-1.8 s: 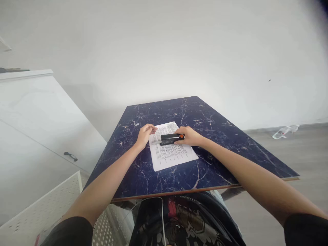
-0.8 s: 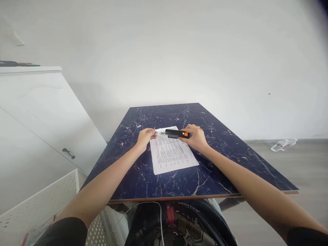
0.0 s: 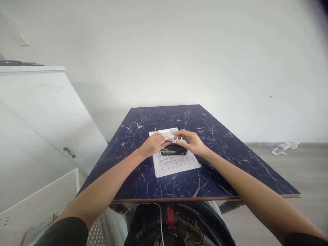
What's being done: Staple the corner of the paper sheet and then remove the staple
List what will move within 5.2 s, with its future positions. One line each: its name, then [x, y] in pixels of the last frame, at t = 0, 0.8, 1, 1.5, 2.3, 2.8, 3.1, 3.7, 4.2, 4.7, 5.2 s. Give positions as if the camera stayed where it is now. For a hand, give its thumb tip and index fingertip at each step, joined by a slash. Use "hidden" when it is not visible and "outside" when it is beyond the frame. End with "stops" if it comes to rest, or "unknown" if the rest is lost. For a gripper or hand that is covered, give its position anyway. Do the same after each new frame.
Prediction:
black and orange stapler: [174, 149] [174, 150] [174, 150] [174, 149] [174, 149] [174, 149] [174, 148] [178, 141] [178, 141] [178, 142] [177, 145]
strip of staples: hidden hidden [173, 143] [196, 132] [197, 127] stops
strip of staples: [139, 127] [139, 127] [139, 127] [140, 127] [145, 128] [149, 128] [156, 130] [163, 137] hidden hidden hidden
left hand: [170, 145]/[171, 142] [171, 148]/[172, 145] [171, 148]/[172, 144] [139, 129]/[140, 127] [142, 132]/[144, 131] [151, 129]/[151, 128] [156, 130]/[159, 130] [165, 140]/[166, 136] [168, 142]/[169, 140] [167, 142]/[169, 140] [165, 145]/[168, 142]
right hand: [177, 141]/[173, 136] [175, 145]/[175, 144] [175, 145]/[176, 145] [198, 134]/[199, 134] [201, 130]/[199, 127] [186, 135]/[182, 131] [176, 153]/[169, 145] [180, 146]/[181, 144] [180, 146]/[181, 144] [180, 146]/[181, 144] [180, 148]/[178, 145]

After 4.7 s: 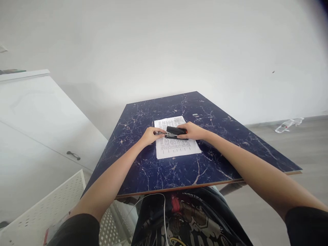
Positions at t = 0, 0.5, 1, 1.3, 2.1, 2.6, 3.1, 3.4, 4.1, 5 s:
black and orange stapler: [176, 133] [175, 136] [175, 135] [174, 135] [197, 123] [193, 124] [190, 124] stops
printed paper sheets: [176, 138] [176, 138] [176, 138] [176, 138] [169, 140] [170, 137] [170, 137] [170, 137] [167, 137] [166, 137]
left hand: [164, 135]/[166, 133] [162, 138]/[165, 134] [165, 134]/[165, 131] [154, 130]/[148, 128] [151, 126]/[152, 121] [158, 131]/[159, 124] stops
right hand: [177, 136]/[178, 135] [177, 139]/[175, 136] [171, 139]/[166, 128] [171, 139]/[165, 130] [190, 122]/[190, 121] [187, 116]/[192, 125] [184, 118]/[186, 126] [183, 118]/[187, 127] [186, 118]/[185, 124] [189, 118]/[184, 122]

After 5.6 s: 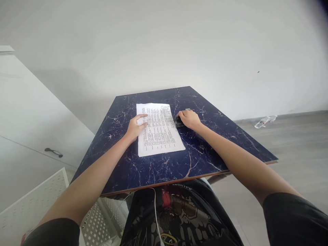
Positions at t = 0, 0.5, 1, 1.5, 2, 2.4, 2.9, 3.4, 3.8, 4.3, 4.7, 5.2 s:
black and orange stapler: [181, 120] [181, 122] [180, 122] [180, 122] [179, 123] [178, 124] [178, 124] [178, 125] [185, 122] [187, 122] [177, 117] [163, 120]
printed paper sheets: [158, 128] [157, 127] [158, 127] [157, 126] [157, 127] [157, 127] [157, 127] [157, 128] [158, 132] [159, 133] [159, 132] [161, 135]
left hand: [148, 124]/[148, 116] [147, 123]/[147, 116] [147, 123]/[147, 115] [147, 123]/[147, 115] [148, 123]/[147, 115] [148, 123]/[147, 115] [148, 123]/[147, 115] [148, 123]/[148, 116] [147, 126]/[148, 117] [150, 127]/[150, 122] [150, 127]/[151, 123] [149, 125]/[151, 125]
right hand: [181, 112]/[177, 117] [180, 113]/[178, 118] [179, 114]/[177, 119] [178, 114]/[177, 120] [178, 115]/[178, 121] [177, 115]/[179, 122] [176, 116]/[179, 123] [174, 118]/[178, 124] [180, 111]/[185, 121] [185, 126]/[186, 123] [174, 121]/[177, 120] [162, 124]/[163, 122]

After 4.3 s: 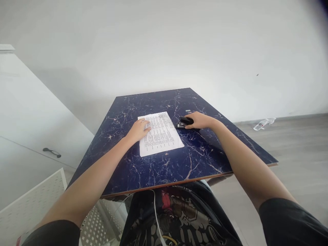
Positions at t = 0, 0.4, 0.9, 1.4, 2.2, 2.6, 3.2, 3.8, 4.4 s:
black and orange stapler: [188, 123] [178, 118] [164, 121] [167, 134] [195, 135] [185, 137] [127, 145] [130, 143] [159, 134]
printed paper sheets: [159, 134] [159, 133] [161, 136] [174, 137] [198, 139] [186, 140] [130, 146] [134, 144] [162, 137]
left hand: [150, 128]/[150, 123] [151, 128]/[152, 124] [150, 125]/[152, 125] [140, 118]/[144, 121] [132, 116]/[136, 119] [97, 117]/[99, 119] [100, 118]/[102, 118] [103, 117]/[106, 117] [139, 116]/[145, 119]
right hand: [186, 127]/[186, 124] [175, 123]/[177, 121] [163, 125]/[164, 123] [165, 137]/[167, 134] [183, 114]/[183, 110] [165, 117]/[166, 112] [120, 122]/[128, 115] [127, 136]/[126, 128] [158, 120]/[156, 113]

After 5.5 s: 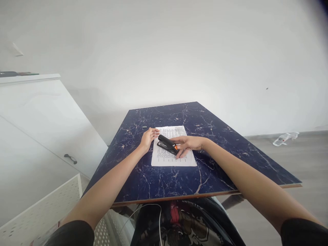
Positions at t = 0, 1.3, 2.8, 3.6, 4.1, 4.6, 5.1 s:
black and orange stapler: [169, 145] [168, 146] [168, 134] [168, 134] [173, 138] [172, 144] [171, 143]
left hand: [152, 126]/[158, 131] [146, 125]/[154, 130] [159, 129]/[162, 133] [160, 131]/[161, 135] [153, 126]/[156, 129] [166, 138]/[166, 135] [167, 137]/[165, 132]
right hand: [176, 150]/[167, 140] [176, 150]/[166, 145] [173, 137]/[166, 137] [174, 137]/[167, 137] [171, 140]/[172, 139] [169, 137]/[169, 132] [176, 127]/[176, 128]

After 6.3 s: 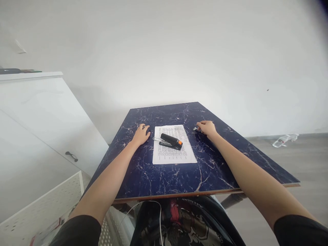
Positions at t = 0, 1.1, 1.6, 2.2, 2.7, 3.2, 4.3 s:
black and orange stapler: [171, 141] [171, 141] [171, 141] [171, 141] [174, 139] [175, 136] [175, 136]
left hand: [149, 132]/[149, 126] [147, 132]/[149, 132] [147, 131]/[149, 132] [155, 127]/[157, 129] [160, 131]/[161, 131] [157, 130]/[158, 128] [162, 138]/[164, 137]
right hand: [197, 124]/[197, 127] [197, 127]/[194, 126] [197, 128]/[194, 127] [172, 145]/[167, 137] [176, 141]/[177, 140] [177, 139]/[179, 138] [177, 139]/[177, 137]

